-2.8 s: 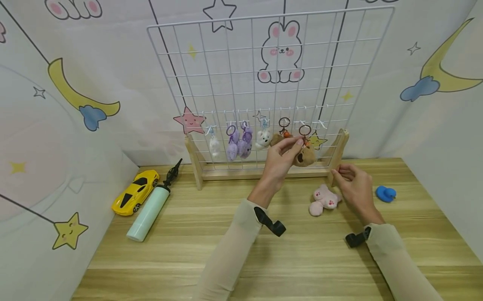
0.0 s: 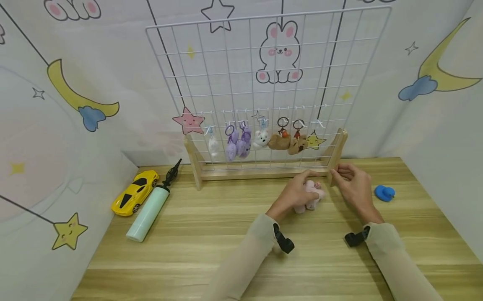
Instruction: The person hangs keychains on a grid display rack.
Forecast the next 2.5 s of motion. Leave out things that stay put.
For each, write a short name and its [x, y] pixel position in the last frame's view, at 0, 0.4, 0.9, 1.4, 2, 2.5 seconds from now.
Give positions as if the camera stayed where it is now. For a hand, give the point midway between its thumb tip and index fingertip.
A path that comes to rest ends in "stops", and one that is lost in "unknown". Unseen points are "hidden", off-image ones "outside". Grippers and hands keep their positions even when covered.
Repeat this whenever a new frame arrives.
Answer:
pink plush keychain: [311, 195] [310, 191] [316, 177] [324, 157] [326, 154] [325, 151]
left hand: [314, 185] [310, 174] [313, 159] [316, 138] [318, 135] [317, 134]

